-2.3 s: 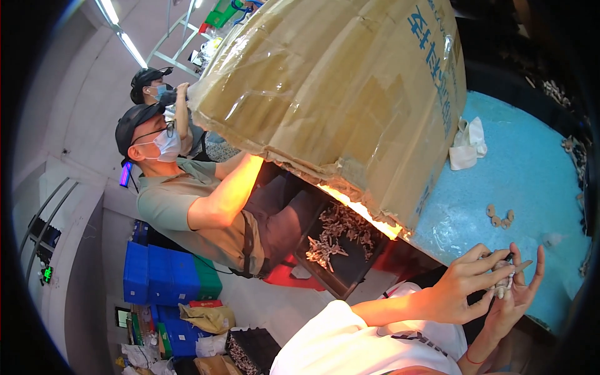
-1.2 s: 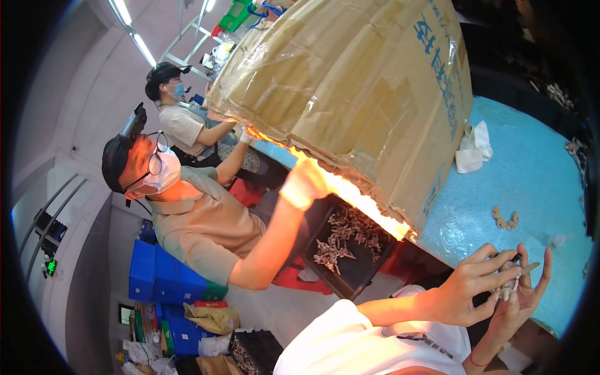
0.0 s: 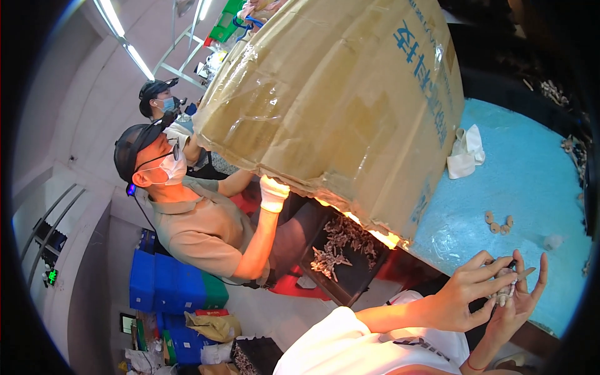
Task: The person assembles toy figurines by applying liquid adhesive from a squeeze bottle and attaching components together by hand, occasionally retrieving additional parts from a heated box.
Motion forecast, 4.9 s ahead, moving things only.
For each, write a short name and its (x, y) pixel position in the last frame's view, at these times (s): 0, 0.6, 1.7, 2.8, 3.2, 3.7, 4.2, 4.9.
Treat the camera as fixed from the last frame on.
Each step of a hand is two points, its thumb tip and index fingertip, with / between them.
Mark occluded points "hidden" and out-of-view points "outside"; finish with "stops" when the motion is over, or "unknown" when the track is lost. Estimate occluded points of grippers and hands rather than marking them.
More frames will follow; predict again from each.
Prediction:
toy figurine with tan sword: (505, 284) (508, 291) (501, 301) (486, 285) (478, 282) (484, 280) (479, 278) (479, 286)
left hand: (487, 301)/(514, 272) (487, 305)/(515, 279) (485, 315)/(513, 272) (465, 296)/(494, 259) (460, 292)/(486, 255) (467, 292)/(491, 250) (464, 280)/(483, 241) (460, 260)/(482, 276)
right hand: (510, 289)/(540, 254) (510, 295)/(541, 260) (507, 311)/(535, 243) (489, 300)/(525, 242) (482, 294)/(518, 240) (487, 291)/(524, 240) (484, 291)/(525, 245) (478, 306)/(496, 291)

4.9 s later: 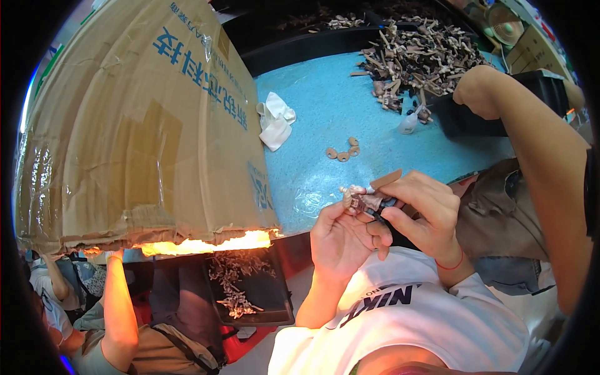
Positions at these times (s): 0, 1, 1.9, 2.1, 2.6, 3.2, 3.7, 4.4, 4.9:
toy figurine with tan sword: hidden hidden hidden hidden hidden (386, 101) (377, 108) (352, 111) (345, 100)
translucent glue squeeze bottle: (409, 124) (409, 124) (409, 124) (409, 124) (410, 124) (422, 167) (419, 175) (410, 175) (425, 167)
left hand: (330, 201)/(361, 193) (337, 210)/(372, 203) (336, 40)/(336, 41) (360, 79)/(362, 81) (350, 111)/(352, 110) (374, 111)/(372, 106) (363, 114)/(373, 105) (357, 110)/(342, 111) (344, 90)/(339, 93)
right hand: (383, 215)/(385, 190) (383, 221)/(386, 189) (432, 179)/(432, 166) (430, 165)/(427, 161) (403, 137)/(408, 120) (412, 174)/(415, 165) (407, 183)/(413, 173) (400, 183)/(405, 172) (413, 174)/(412, 164)

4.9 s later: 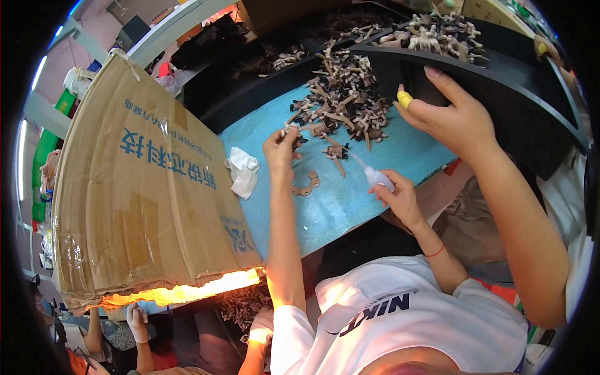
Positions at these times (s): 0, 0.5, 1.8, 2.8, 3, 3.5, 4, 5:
toy figurine with tan sword: (292, 139) (296, 164) (324, 205) (314, 231) (315, 230) (316, 231) (316, 229) (315, 234)
translucent glue squeeze bottle: (379, 180) (380, 174) (409, 181) (395, 239) stops
left hand: (289, 130)/(286, 133) (295, 158)/(294, 155) (330, 211)/(317, 197) (322, 235)/(304, 232) (322, 236)/(305, 231) (322, 236)/(305, 232) stops
right hand: (370, 189)/(368, 180) (376, 179)/(370, 170) (403, 187)/(395, 175) (385, 257)/(387, 223) (382, 259)/(382, 228) stops

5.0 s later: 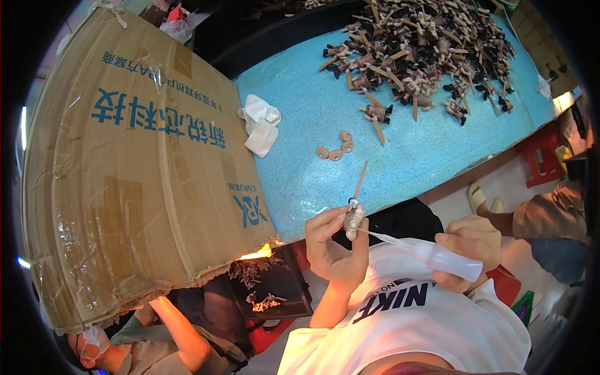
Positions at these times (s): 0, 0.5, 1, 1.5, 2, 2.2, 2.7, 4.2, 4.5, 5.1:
toy figurine with tan sword: (353, 219) (354, 220) (353, 220) (353, 224) (355, 223) (354, 224) (354, 223) (317, 213) (306, 214) (307, 217)
translucent glue squeeze bottle: (452, 262) (449, 256) (448, 263) (453, 257) (453, 267) (445, 267) (447, 264) (434, 160) (408, 131) (407, 132)
left hand: (364, 220)/(343, 217) (365, 223)/(343, 218) (364, 224)/(342, 219) (365, 227)/(342, 222) (364, 226)/(343, 221) (365, 227)/(343, 222) (364, 227)/(342, 222) (319, 218)/(309, 210) (311, 221)/(298, 211) (311, 222)/(298, 218)
right hand: (427, 274)/(439, 239) (430, 274)/(436, 235) (426, 275)/(435, 240) (434, 271)/(441, 232) (424, 279)/(437, 247) (423, 285)/(430, 244) (419, 276)/(432, 245) (427, 169)/(425, 148) (402, 144)/(407, 126) (356, 151)/(349, 142)

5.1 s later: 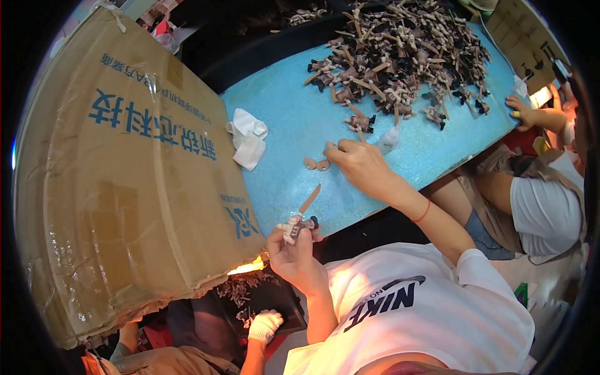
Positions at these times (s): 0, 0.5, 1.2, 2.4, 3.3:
toy figurine with tan sword: (297, 228) (319, 221) (339, 221) (352, 221) (367, 225)
small tan oval collar piece: (329, 153) (361, 188) (354, 222) (365, 227) (378, 230)
left hand: (301, 233)/(288, 229) (325, 222)/(309, 221) (340, 224)/(329, 225) (348, 236)/(341, 210) (364, 239)/(362, 214)
right hand: (339, 163)/(332, 154) (369, 185)/(363, 177) (359, 221)/(355, 216) (368, 227)/(360, 210) (377, 232)/(372, 213)

